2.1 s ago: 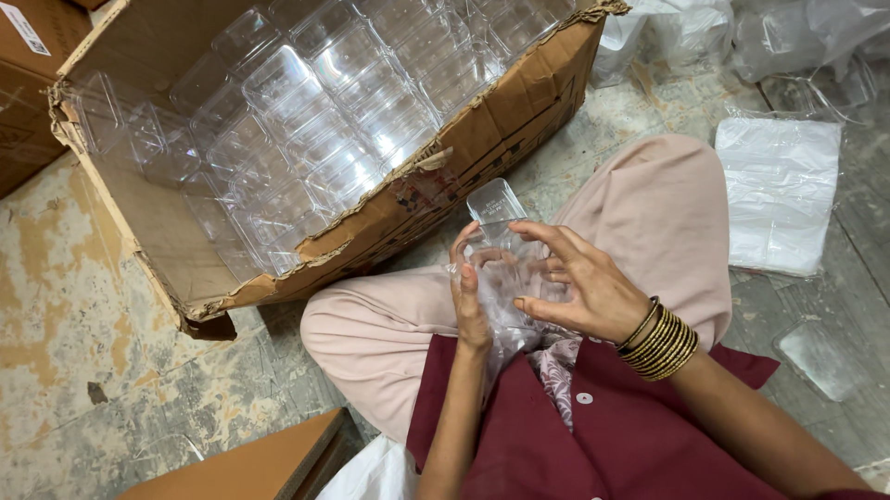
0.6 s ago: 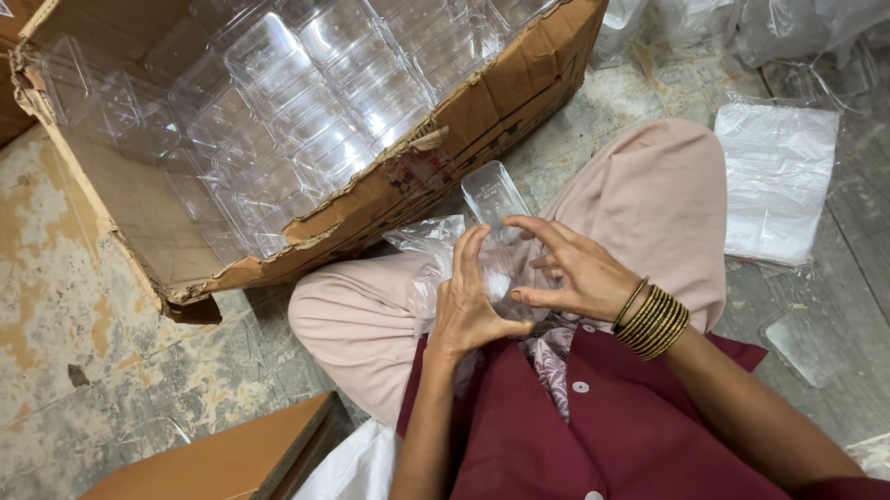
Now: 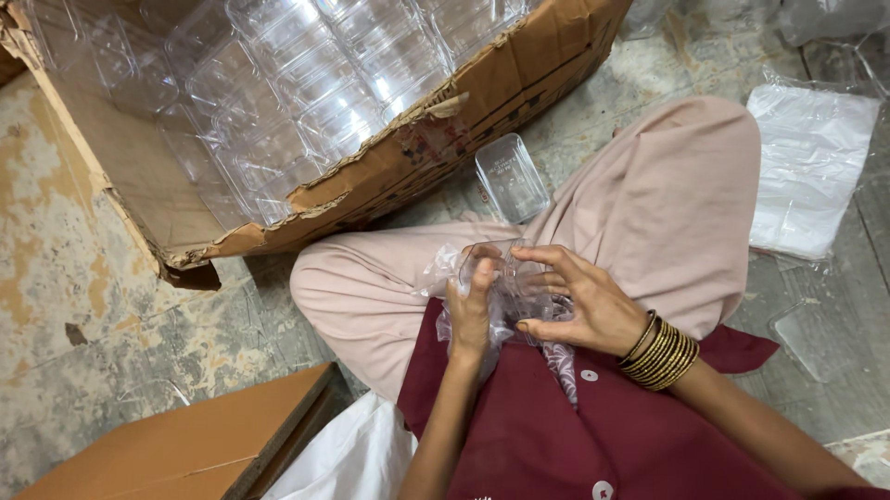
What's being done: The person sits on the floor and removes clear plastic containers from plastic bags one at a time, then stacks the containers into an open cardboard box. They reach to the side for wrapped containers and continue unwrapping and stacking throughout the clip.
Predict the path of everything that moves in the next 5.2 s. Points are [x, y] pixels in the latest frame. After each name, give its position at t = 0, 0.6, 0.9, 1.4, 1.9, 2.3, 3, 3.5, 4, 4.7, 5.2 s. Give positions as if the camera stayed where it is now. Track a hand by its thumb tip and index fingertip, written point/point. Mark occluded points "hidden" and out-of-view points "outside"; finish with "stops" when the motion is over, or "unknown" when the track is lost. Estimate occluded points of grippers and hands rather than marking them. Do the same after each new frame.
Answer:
bunch of thin clear plastic bags: [456, 303] [457, 303] [454, 347] [458, 369] [459, 367] [441, 353] [426, 351] [430, 355] [429, 363] [448, 365] [445, 365]
clear plastic container: [526, 286] [524, 283] [532, 324] [534, 359] [532, 357] [531, 349] [524, 350] [528, 356] [531, 355] [533, 364] [533, 364]
clear plastic container: [498, 283] [496, 280] [502, 318] [509, 354] [508, 352] [504, 347] [505, 353] [507, 359] [510, 361] [501, 359] [502, 359]
left hand: [484, 264]/[495, 253] [482, 254]/[494, 246] [502, 308]/[500, 277] [508, 335]/[510, 315] [503, 330]/[511, 318] [530, 347]/[492, 292] [544, 415]/[491, 309] [548, 421]/[491, 312] [557, 424]/[498, 317] [533, 370]/[503, 325] [532, 380]/[504, 327]
right hand: [525, 333]/[516, 253] [522, 329]/[516, 245] [537, 363]/[520, 280] [551, 393]/[528, 313] [549, 387]/[524, 308] [547, 384]/[525, 302] [534, 380]/[510, 299] [532, 388]/[510, 307] [530, 376]/[524, 317] [542, 399]/[524, 336] [543, 401]/[523, 337]

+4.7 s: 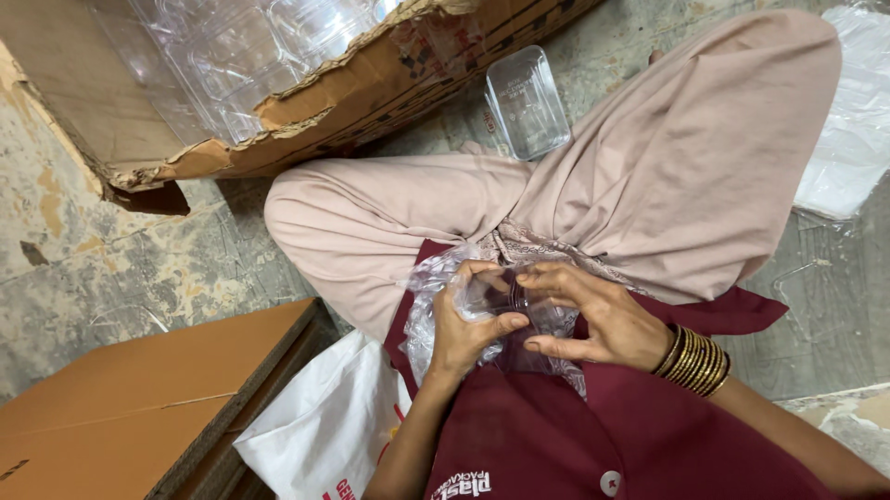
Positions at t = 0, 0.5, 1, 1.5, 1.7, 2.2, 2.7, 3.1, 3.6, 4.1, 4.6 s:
bunch of thin clear plastic bags: [438, 308] [434, 309] [432, 309] [409, 302] [384, 312] [396, 306] [401, 317] [411, 310] [428, 317] [431, 320] [447, 332]
clear plastic container: [528, 312] [529, 313] [529, 309] [525, 299] [524, 302] [526, 301] [526, 306] [522, 312] [530, 319] [536, 313] [549, 231]
clear plastic container: [495, 306] [495, 306] [496, 303] [494, 303] [497, 307] [501, 309] [501, 311] [487, 315] [491, 319] [495, 316] [473, 282]
left hand: [528, 320]/[498, 270] [527, 330]/[500, 272] [525, 323]/[502, 271] [532, 366]/[480, 252] [535, 382]/[471, 249] [536, 372]/[483, 263] [533, 373]/[485, 264] [520, 363]/[484, 265] [499, 304]/[488, 278] [479, 296]/[481, 273] [397, 243]/[457, 222]
right hand: [535, 350]/[522, 284] [535, 350]/[521, 284] [534, 346]/[528, 279] [531, 333]/[527, 269] [530, 330]/[527, 269] [525, 325]/[527, 264] [523, 334]/[519, 268] [528, 347]/[517, 280] [533, 355]/[520, 287] [534, 341]/[527, 271] [544, 252]/[544, 179]

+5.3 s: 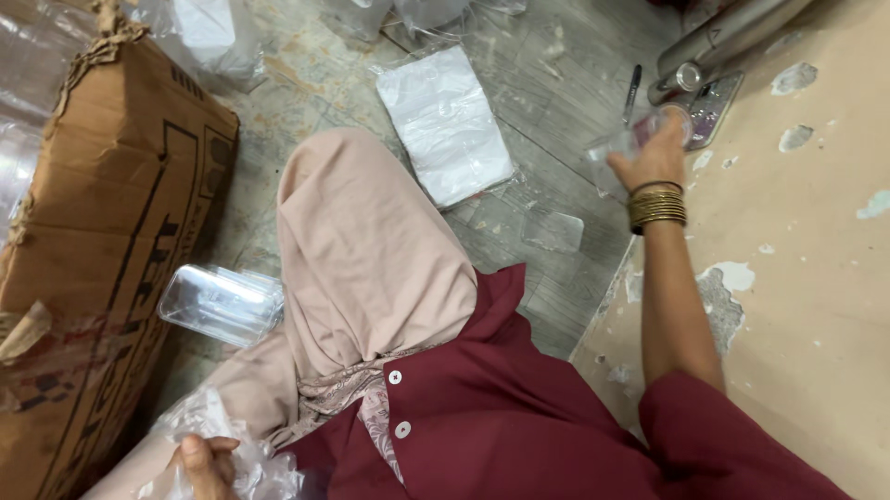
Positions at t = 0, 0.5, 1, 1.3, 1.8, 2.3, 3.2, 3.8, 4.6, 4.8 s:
bunch of thin clear plastic bags: [236, 456] [244, 468] [219, 460] [197, 392] [278, 337] [308, 330] [304, 329] [216, 435] [237, 359] [239, 361]
clear plastic container: [623, 150] [579, 166] hidden hidden hidden hidden hidden hidden hidden hidden
stack of clear plastic containers: hidden hidden hidden hidden outside outside outside outside [194, 303] [194, 303]
left hand: [207, 431]/[224, 437] [215, 431]/[239, 442] [161, 399]/[150, 392] [146, 359]/[135, 329] [225, 286]/[228, 287] [249, 284]/[240, 255] [242, 286]/[239, 267] [88, 419]/[127, 399] [158, 326]/[171, 321] [161, 323]/[168, 321]
right hand: [605, 154]/[666, 99] [544, 173]/[585, 132] unknown

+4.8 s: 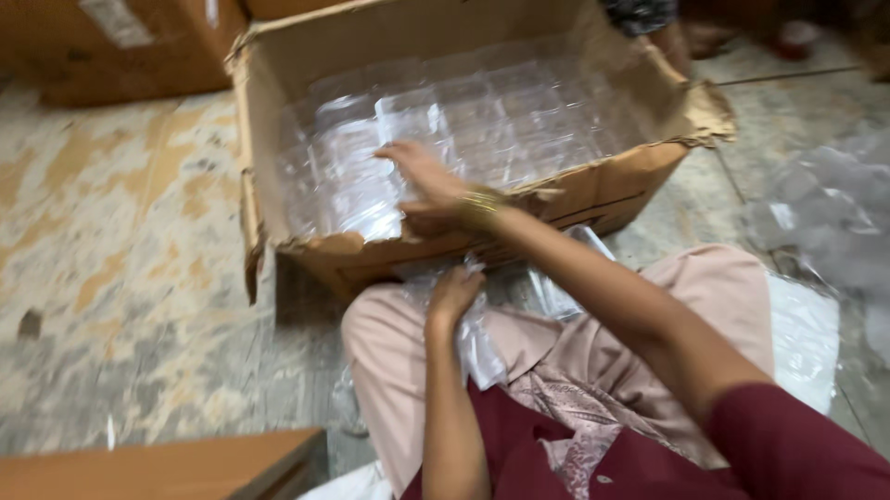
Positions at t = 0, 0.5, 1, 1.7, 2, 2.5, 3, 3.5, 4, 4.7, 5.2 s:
bunch of thin clear plastic bags: [476, 333] [482, 340] [485, 378] [562, 304] [574, 295] [548, 300] [567, 317] [570, 305] [568, 328] [557, 285] [506, 284]
clear plastic container: [295, 150] [437, 183] [638, 213] [634, 216] [634, 216] [634, 216] [634, 216] [634, 216] [634, 216] [634, 216] [590, 248]
thin clear plastic bag: hidden hidden hidden hidden hidden hidden hidden hidden [626, 311] [636, 261] [590, 256]
left hand: [483, 272]/[476, 276] [486, 275]/[495, 271] [530, 352]/[536, 354] [539, 237]/[556, 216] [540, 226]/[560, 220] [549, 252]/[541, 264] [554, 259]/[552, 251] [564, 265]/[552, 261] [572, 270]/[565, 288] [566, 258]/[554, 236] [525, 238]/[528, 223]
right hand: [400, 210]/[371, 154] [448, 230]/[463, 140] [613, 251]/[662, 186] [610, 286]/[613, 231] [614, 229]/[605, 234] [591, 260]/[594, 241] [588, 276]/[587, 263] [607, 260]/[607, 256] [629, 284]/[615, 284] [649, 238]/[643, 204] [621, 242]/[605, 210]

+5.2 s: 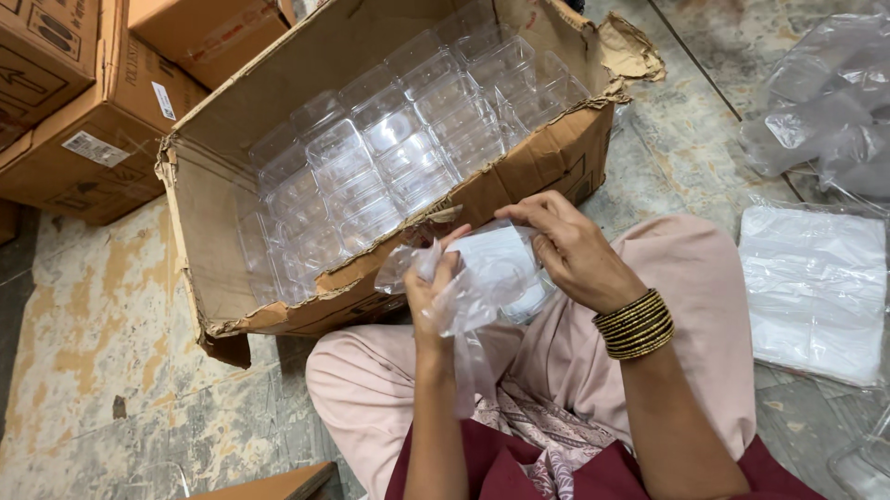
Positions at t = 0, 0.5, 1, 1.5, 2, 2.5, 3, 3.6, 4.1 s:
bunch of thin clear plastic bags: [448, 303] [450, 288] [457, 306] [484, 316] [483, 297] [478, 303] [489, 309] [469, 307] [457, 304]
clear plastic container: [494, 261] [497, 262] [500, 286] [829, 124] [757, 127] stops
thin clear plastic bag: [494, 271] [493, 268] [496, 298] [832, 128] [757, 127] stops
left hand: [455, 252]/[460, 232] [454, 249]/[456, 253] [466, 262]/[467, 247] [473, 296]/[469, 259] [490, 269]/[497, 254] [493, 273]/[489, 265] [502, 270]/[502, 277] [471, 269]/[472, 283] [456, 263]/[459, 270]
right hand: [536, 240]/[507, 212] [531, 232]/[519, 223] [532, 254]/[514, 243] outside/[888, 117] [553, 248]/[552, 204] [514, 287]/[529, 276] [527, 272]/[530, 278] [528, 276]/[542, 245] [543, 282]/[534, 240]

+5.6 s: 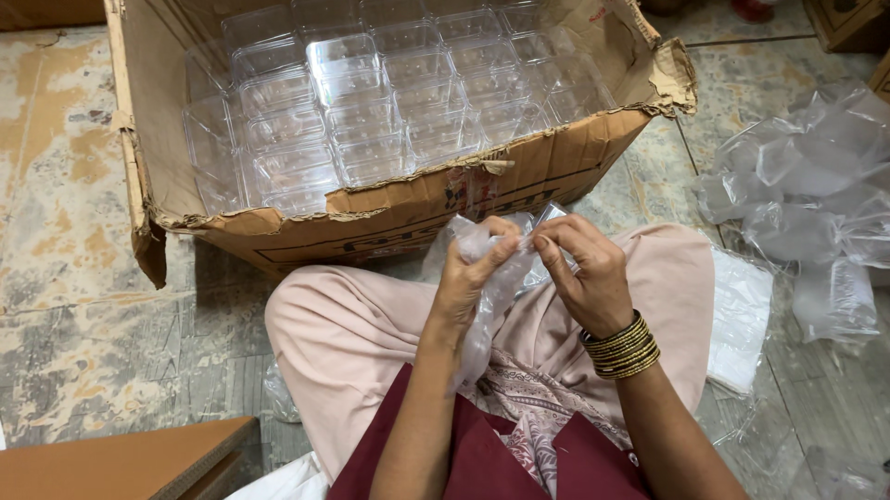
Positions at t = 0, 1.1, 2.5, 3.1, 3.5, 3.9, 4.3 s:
bunch of thin clear plastic bags: [487, 278] [452, 287] [481, 274] [466, 286] [441, 285] [467, 296] [477, 333]
clear plastic container: [545, 233] [522, 277] hidden hidden hidden hidden hidden
thin clear plastic bag: [503, 275] [519, 287] hidden hidden hidden hidden hidden
clear plastic container: hidden hidden [526, 260] [527, 255] [536, 254] [535, 236] [535, 236]
left hand: [512, 243]/[511, 250] [504, 242]/[498, 253] [487, 258]/[493, 235] [466, 231]/[452, 242] [455, 247]/[445, 230] [467, 268]/[462, 243] [499, 266]/[507, 245]
right hand: [542, 240]/[539, 241] [567, 261]/[546, 241] [603, 234]/[586, 216] [506, 277]/[537, 235] [528, 268]/[533, 243] [507, 244]/[510, 216] [527, 244]/[527, 256]

